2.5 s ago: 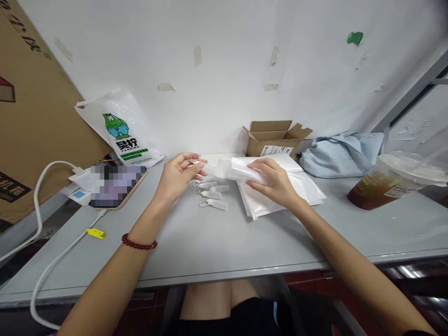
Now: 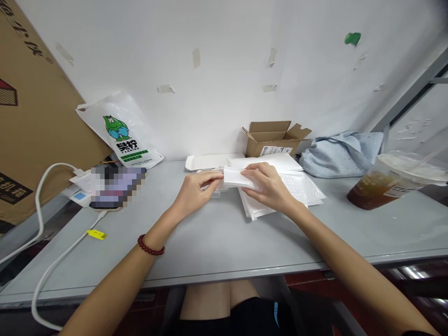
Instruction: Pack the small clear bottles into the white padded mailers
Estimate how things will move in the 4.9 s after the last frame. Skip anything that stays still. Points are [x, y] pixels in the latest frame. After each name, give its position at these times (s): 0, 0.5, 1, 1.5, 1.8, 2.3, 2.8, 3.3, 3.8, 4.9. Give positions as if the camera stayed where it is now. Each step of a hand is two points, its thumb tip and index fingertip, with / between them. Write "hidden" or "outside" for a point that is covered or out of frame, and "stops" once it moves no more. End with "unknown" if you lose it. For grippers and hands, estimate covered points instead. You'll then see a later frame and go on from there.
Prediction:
white padded mailer: [258, 181] [260, 177] [257, 183] [257, 181] [255, 187] [259, 178] [251, 181] [261, 179] [280, 181] [268, 165]
left hand: [219, 181]/[227, 177] [210, 179]/[217, 181] [221, 187]/[231, 184] [216, 185]/[223, 182] [224, 201]/[238, 191] [216, 178]/[214, 174] [219, 173]/[219, 186] [228, 189]/[237, 179] [247, 194]/[248, 194] [242, 166]/[241, 167]
right hand: [243, 187]/[242, 175] [245, 184]/[244, 173] [243, 188]/[240, 177] [244, 186]/[242, 176] [241, 191]/[236, 183] [247, 185]/[245, 172] [245, 190]/[228, 181] [252, 184]/[239, 185] [258, 169]/[250, 171] [255, 174]/[254, 166]

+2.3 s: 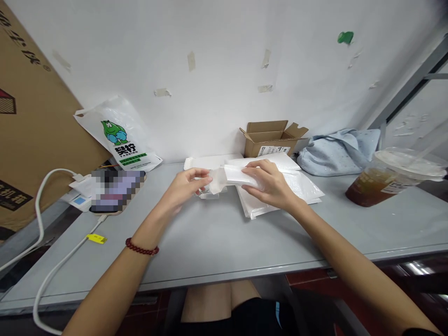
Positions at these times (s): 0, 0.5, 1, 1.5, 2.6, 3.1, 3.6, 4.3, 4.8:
white padded mailer: [256, 178] [248, 181] [258, 178] [280, 180] [271, 164] [280, 159] stops
white padded mailer: [212, 161] [212, 161] [212, 161] [212, 161] [212, 161] [212, 161] [221, 161] [223, 156] [247, 167]
left hand: [213, 179]/[211, 175] [216, 174]/[217, 187] [226, 190]/[234, 180] [245, 194]/[246, 194] [239, 166]/[239, 167] [216, 164]/[217, 164] [212, 165]/[213, 169] [209, 176]/[210, 164] [220, 179]/[219, 166]
right hand: [245, 185]/[242, 173] [243, 190]/[226, 182] [249, 184]/[236, 186] [256, 169]/[247, 171] [253, 174]/[252, 166] [255, 172]/[254, 164] [256, 171]/[254, 165] [250, 174]/[252, 150] [261, 174]/[244, 165]

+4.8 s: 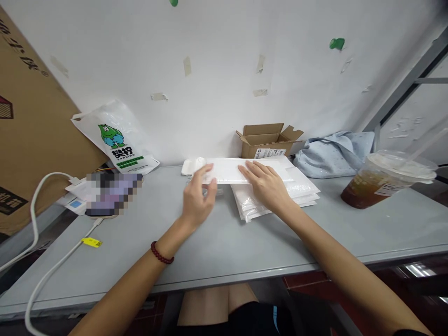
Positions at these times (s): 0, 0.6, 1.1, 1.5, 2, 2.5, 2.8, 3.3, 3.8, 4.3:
white padded mailer: [239, 171] [248, 182] [251, 184] [262, 183] [263, 183] [259, 186] [257, 186] [261, 185] stops
small clear bottle: hidden hidden hidden [207, 199] [199, 174] [220, 173] hidden hidden hidden hidden
left hand: [215, 182]/[214, 169] [221, 185]/[223, 182] [211, 177]/[212, 187] [196, 197]/[195, 199] [189, 174]/[190, 177] [211, 178]/[215, 169] [201, 191]/[201, 190] [203, 195]/[205, 195] [202, 196]/[204, 197] [201, 191]/[201, 195]
right hand: [256, 177]/[240, 168] [237, 199]/[230, 168] [240, 193]/[235, 169] [244, 183]/[243, 166] [241, 188]/[242, 167] [238, 193]/[236, 172] [239, 190]/[237, 171] stops

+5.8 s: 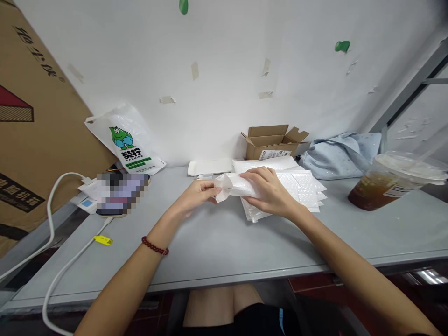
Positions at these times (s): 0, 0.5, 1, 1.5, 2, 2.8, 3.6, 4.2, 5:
white padded mailer: [266, 189] [264, 191] [251, 177] [254, 184] [256, 182] [273, 183] [272, 164] [271, 162] [268, 161]
left hand: [224, 187]/[226, 191] [232, 192]/[226, 197] [228, 183]/[230, 182] [226, 187]/[227, 186] [230, 186]/[231, 190] [234, 193]/[243, 185] [240, 168]/[242, 172] [205, 168]/[206, 170] [195, 166]/[197, 168]
right hand: [244, 195]/[240, 177] [244, 202]/[232, 185] [252, 186]/[236, 180] [246, 192]/[229, 191] [247, 190]/[230, 185] [251, 188]/[247, 197] [258, 172]/[257, 167] [273, 172]/[264, 165] [276, 170]/[273, 166]

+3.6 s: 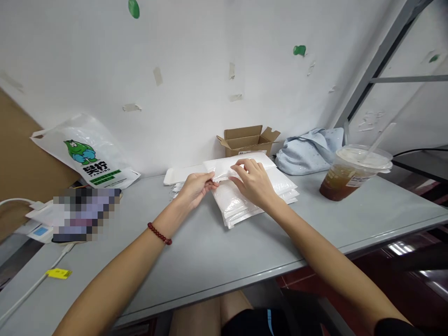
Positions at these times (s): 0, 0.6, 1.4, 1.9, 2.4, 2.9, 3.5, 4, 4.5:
white padded mailer: [188, 175] [188, 175] [193, 173] [192, 162] [220, 178] [237, 192] [236, 192] [240, 187] [241, 188]
small clear bottle: [185, 199] [185, 199] [185, 199] [185, 199] hidden hidden hidden [187, 198] [185, 187]
left hand: [216, 173]/[218, 177] [181, 176]/[183, 178] [173, 174]/[175, 176] [150, 175]/[153, 175] [198, 193]/[201, 194] [200, 197]/[203, 196] [193, 193]/[190, 200] [178, 204]/[177, 206] [174, 187]/[175, 190]
right hand: [232, 175]/[232, 170] [249, 174]/[241, 167] [252, 171]/[249, 167] [245, 171]/[245, 167] [229, 183]/[218, 181] [220, 211]/[208, 182] [219, 205]/[213, 182] [220, 197]/[220, 176] [219, 199]/[218, 180]

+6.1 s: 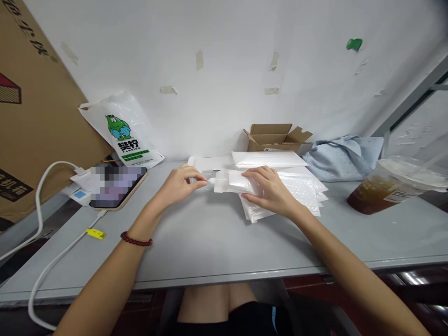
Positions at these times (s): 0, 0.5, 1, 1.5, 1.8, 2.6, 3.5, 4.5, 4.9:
white padded mailer: [267, 187] [266, 185] [267, 188] [252, 180] [250, 184] [258, 187] [261, 179] [282, 181] [281, 180]
small clear bottle: [217, 182] [215, 174] [227, 184] hidden hidden hidden hidden hidden hidden
left hand: [209, 182]/[209, 184] [204, 170]/[204, 172] [225, 184]/[228, 183] [211, 181]/[214, 176] [212, 192]/[222, 187] [231, 199]/[233, 201] [213, 169]/[212, 163] [256, 180]/[248, 192] [251, 178]/[244, 194]
right hand: [244, 193]/[241, 177] [246, 192]/[243, 174] [244, 195]/[241, 179] [251, 191]/[247, 169] [251, 189]/[244, 173] [257, 190]/[238, 179] [255, 180]/[241, 179] [280, 156]/[279, 155] [257, 176]/[256, 166]

